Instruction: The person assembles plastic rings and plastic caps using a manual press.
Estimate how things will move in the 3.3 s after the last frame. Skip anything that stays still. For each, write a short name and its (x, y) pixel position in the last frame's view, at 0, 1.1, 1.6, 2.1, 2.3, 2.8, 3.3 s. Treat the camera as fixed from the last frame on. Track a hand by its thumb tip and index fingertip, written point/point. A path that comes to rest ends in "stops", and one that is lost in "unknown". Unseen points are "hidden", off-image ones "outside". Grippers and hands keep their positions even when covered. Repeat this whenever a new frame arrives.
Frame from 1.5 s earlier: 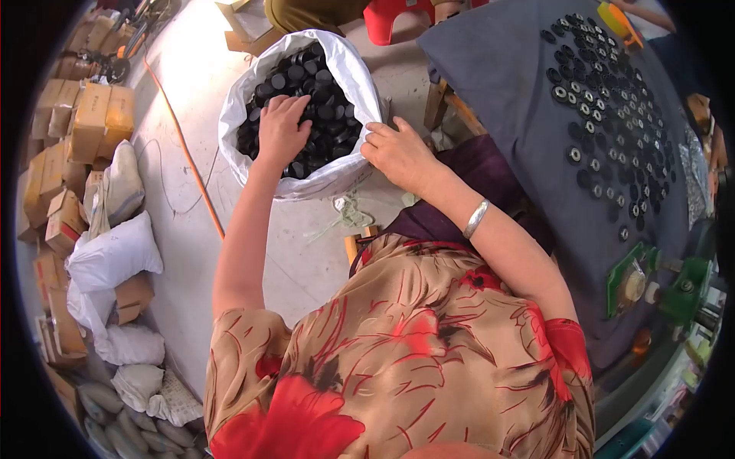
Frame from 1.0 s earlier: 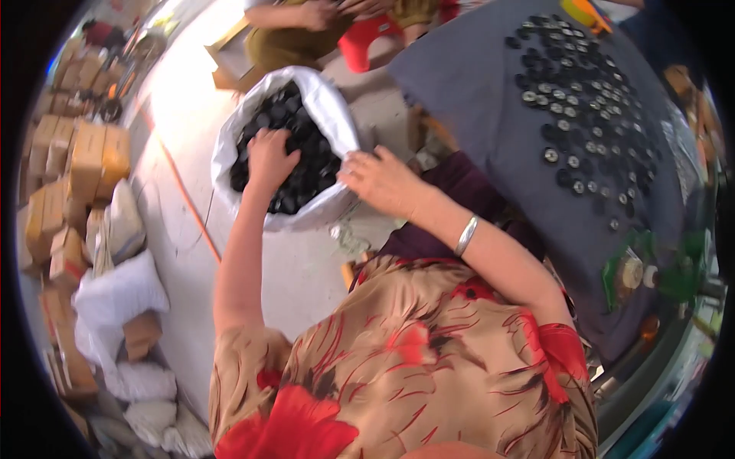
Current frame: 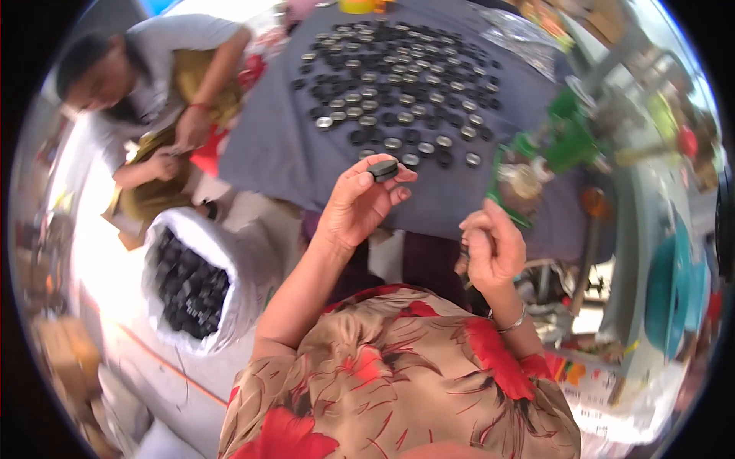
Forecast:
press lever with red knob: (652, 154) (652, 154) (652, 154) (640, 166) (627, 181) (598, 214) (641, 155)
black plastic cap: (382, 170) (489, 166) (524, 178) (519, 176) (514, 173) (518, 175) (525, 176)
left hand: (376, 177)/(394, 159) (501, 177)/(500, 157) (523, 190)/(527, 165) (525, 191)/(526, 166) (522, 189)/(519, 160) (525, 196)/(521, 163) (529, 193)/(526, 168)
right hand: (475, 215)/(483, 189) (553, 231)/(565, 211) (707, 181)/(700, 155) (693, 150)/(684, 139) (669, 192)/(665, 190) (598, 273)/(589, 271) (694, 129)/(681, 124)

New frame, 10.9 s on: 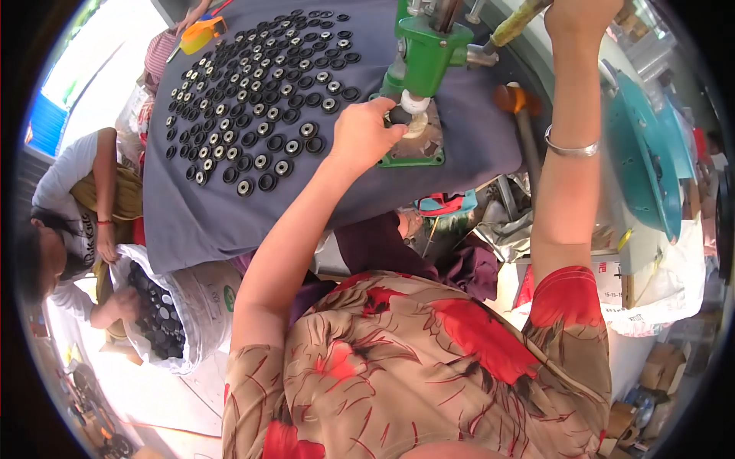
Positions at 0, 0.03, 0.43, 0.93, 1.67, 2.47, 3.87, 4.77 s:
press lever with red knob: (518, 21) (520, 21) (527, 26) (503, 122) (528, 27) (505, 117) hidden (521, 27)
black plastic cap: (399, 116) (403, 116) (410, 115) (389, 121) (409, 111) (407, 112) (229, 211) (349, 154)
left hand: (402, 132)/(393, 112) (408, 130)/(398, 111) (416, 124)/(406, 107) (406, 129)/(388, 99) (416, 126)/(406, 108) (417, 129)/(411, 106) (204, 197)/(223, 192) (361, 166)/(349, 143)

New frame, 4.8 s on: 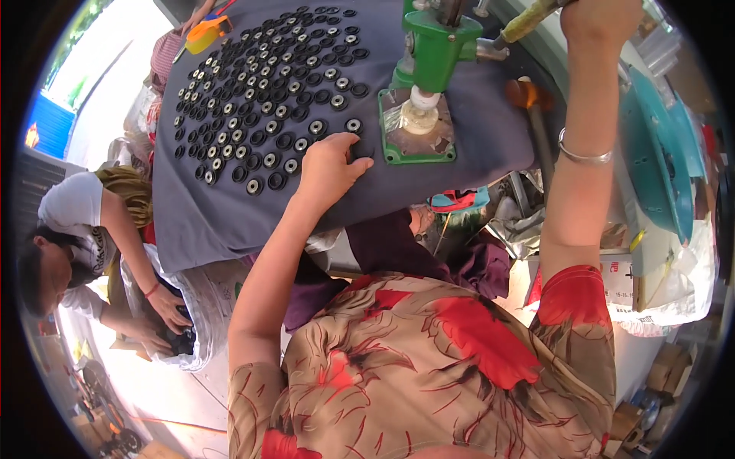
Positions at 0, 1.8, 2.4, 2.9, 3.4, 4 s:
press lever with red knob: (529, 20) (536, 13) hidden hidden (542, 10) (532, 16)
left hand: (370, 164)/(358, 141) (314, 142)/(318, 137) (221, 211)/(217, 194) (361, 167)/(357, 156) (359, 169)/(346, 149) (426, 123)/(414, 101)

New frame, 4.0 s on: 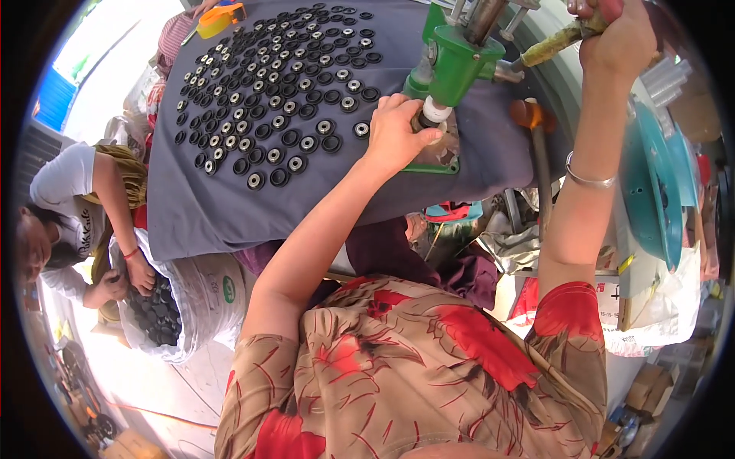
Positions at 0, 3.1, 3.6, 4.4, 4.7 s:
press lever with red knob: (552, 45) hidden (572, 40) (551, 38) (548, 40)
black plastic cap: hidden hidden (194, 235) (350, 168) (406, 121)
left hand: (432, 134)/(423, 111) (159, 306)/(157, 296) (202, 243)/(199, 226) (352, 182)/(346, 158) (409, 133)/(400, 111)

